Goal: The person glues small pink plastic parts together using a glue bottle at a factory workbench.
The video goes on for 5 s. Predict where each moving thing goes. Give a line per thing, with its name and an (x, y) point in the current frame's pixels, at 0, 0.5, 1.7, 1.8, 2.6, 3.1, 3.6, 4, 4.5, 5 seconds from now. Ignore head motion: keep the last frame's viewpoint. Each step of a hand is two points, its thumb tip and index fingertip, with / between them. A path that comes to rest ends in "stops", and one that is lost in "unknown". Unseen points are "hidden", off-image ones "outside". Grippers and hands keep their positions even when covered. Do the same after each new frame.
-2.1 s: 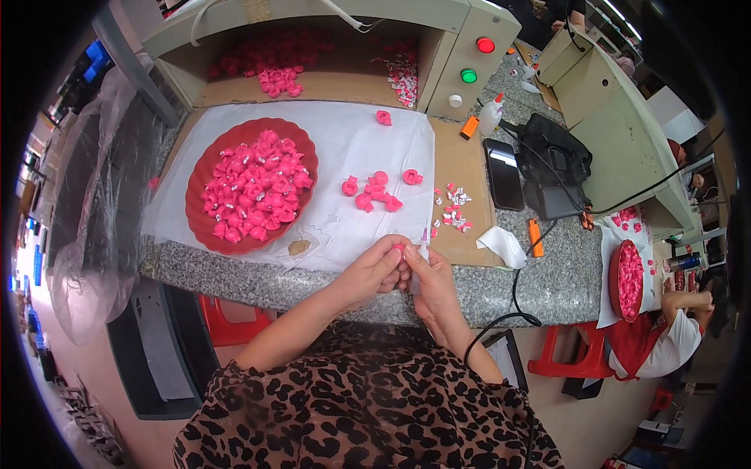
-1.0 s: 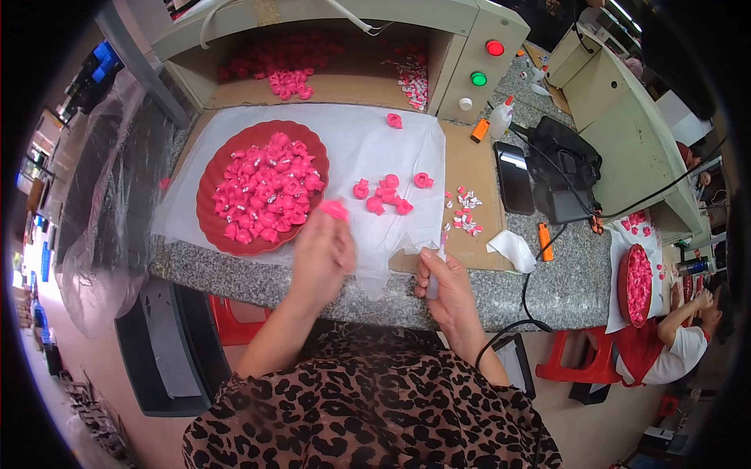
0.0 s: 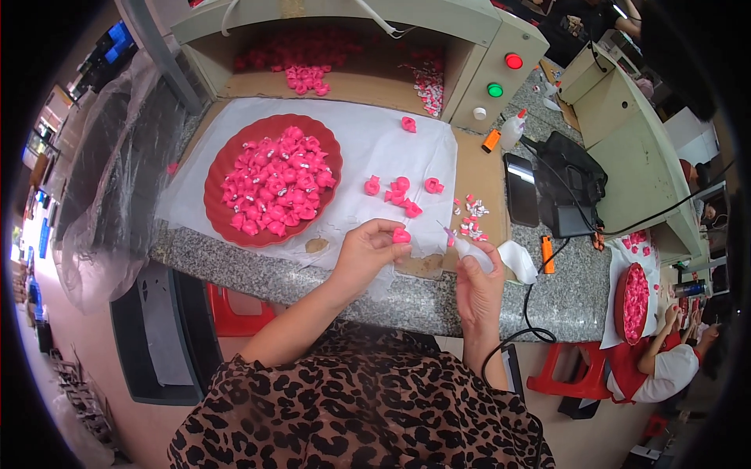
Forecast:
translucent glue bottle with needle tip: (472, 253) (460, 269) (457, 269) (457, 269) (469, 259) (465, 258) (464, 260) (461, 264) (459, 266) (455, 268)
left hand: (409, 250)/(405, 232) (409, 254)/(406, 239) (407, 253)/(406, 241) (407, 253)/(405, 241) (400, 251)/(413, 230) (400, 257)/(415, 237) (400, 256)/(414, 237) (400, 254)/(412, 235) (403, 254)/(409, 236) (402, 259)/(396, 248)
right hand: (467, 257)/(473, 245) (450, 266)/(461, 262) (442, 268)/(455, 263) (442, 267)/(455, 263) (459, 256)/(468, 252) (452, 254)/(459, 251) (451, 257)/(460, 253) (449, 261)/(460, 258) (446, 262)/(456, 259) (440, 266)/(452, 262)

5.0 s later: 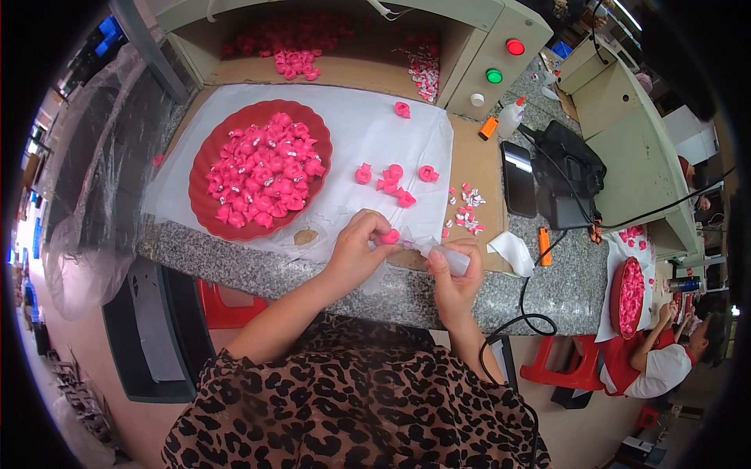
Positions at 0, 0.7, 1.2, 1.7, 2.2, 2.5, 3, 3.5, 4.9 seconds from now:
translucent glue bottle with needle tip: (449, 259) (458, 247) (489, 260) (462, 240) (472, 246) (447, 265) (442, 271) (442, 273) (432, 280)
pink plastic part: (390, 237) (388, 235) (396, 240) (408, 242) (412, 249) (412, 249) (411, 252) stops
tiny pink and white insert piece: (445, 233) (445, 233) (445, 233) (442, 234) (443, 241) (422, 252) hidden hidden hidden
left hand: (394, 249)/(388, 238) (395, 247)/(387, 235) (404, 256)/(395, 241) (415, 257)/(416, 232) (410, 251)/(419, 238) (410, 253)/(418, 240) (410, 257)/(418, 246) (411, 252)/(419, 241) (417, 257)/(427, 263)
right hand: (434, 257)/(446, 253) (457, 247)/(462, 237) (495, 263)/(489, 247) (445, 236)/(453, 234) (448, 242)/(448, 245) (427, 256)/(427, 258) (424, 255)/(423, 257) (430, 257)/(421, 252) (427, 257)/(420, 264)

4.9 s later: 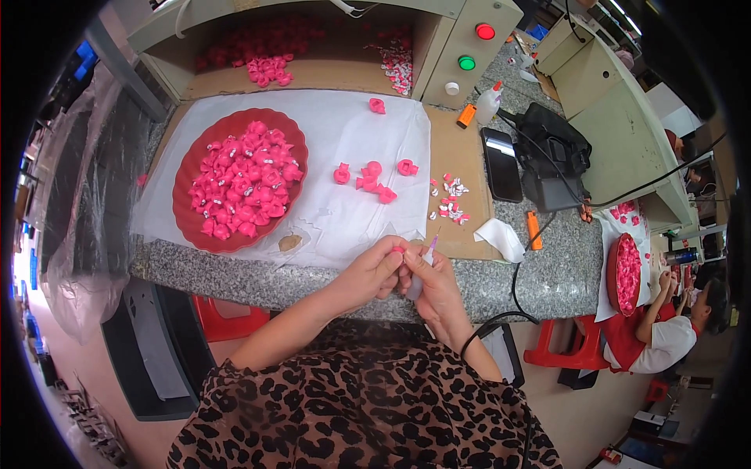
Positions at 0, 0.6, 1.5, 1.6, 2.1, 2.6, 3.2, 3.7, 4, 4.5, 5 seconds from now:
translucent glue bottle with needle tip: (420, 274) (421, 275) (437, 260) (440, 259) (453, 235) (438, 259) (435, 261) (432, 262) (438, 259) (442, 256) (447, 244)
pink plastic part: (386, 196) (386, 196) (386, 196) (391, 195) (387, 233) (381, 232) (380, 233) (378, 232) (377, 231) (379, 231) (381, 243)
left hand: (403, 252)/(414, 257) (391, 252)/(403, 247) (384, 207)/(391, 182) (387, 210)/(394, 187) (389, 242)/(392, 229) (388, 242)/(385, 228) (387, 243)/(383, 230) (386, 243)/(382, 230) (387, 241)/(383, 229) (386, 243)/(384, 230) (383, 251)/(395, 235)
right hand: (413, 252)/(406, 259) (422, 242)/(408, 254) (445, 248)/(431, 243) (449, 247)/(434, 240) (451, 239)/(458, 224) (429, 259)/(441, 250) (423, 261)/(438, 251) (422, 261)/(437, 251) (426, 258)/(441, 250) (431, 255)/(442, 248) (439, 243)/(447, 237)

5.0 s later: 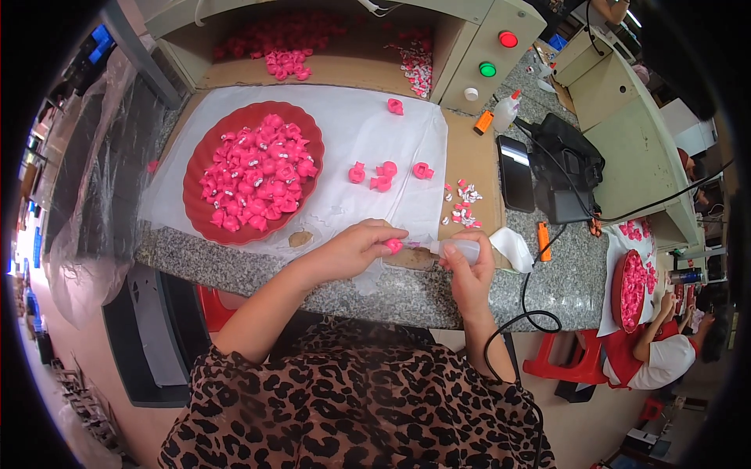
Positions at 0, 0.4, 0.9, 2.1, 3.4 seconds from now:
translucent glue bottle with needle tip: (459, 250) (456, 251) (456, 251) (454, 257) (496, 249)
left hand: (393, 252)/(406, 237) (393, 255)/(407, 240) (394, 256)/(407, 242) (394, 254)/(405, 239) (402, 263)/(394, 252)
right hand: (451, 249)/(458, 243) (445, 250)/(453, 244) (445, 249)/(454, 243) (445, 257)/(454, 250) (499, 244)/(494, 236)

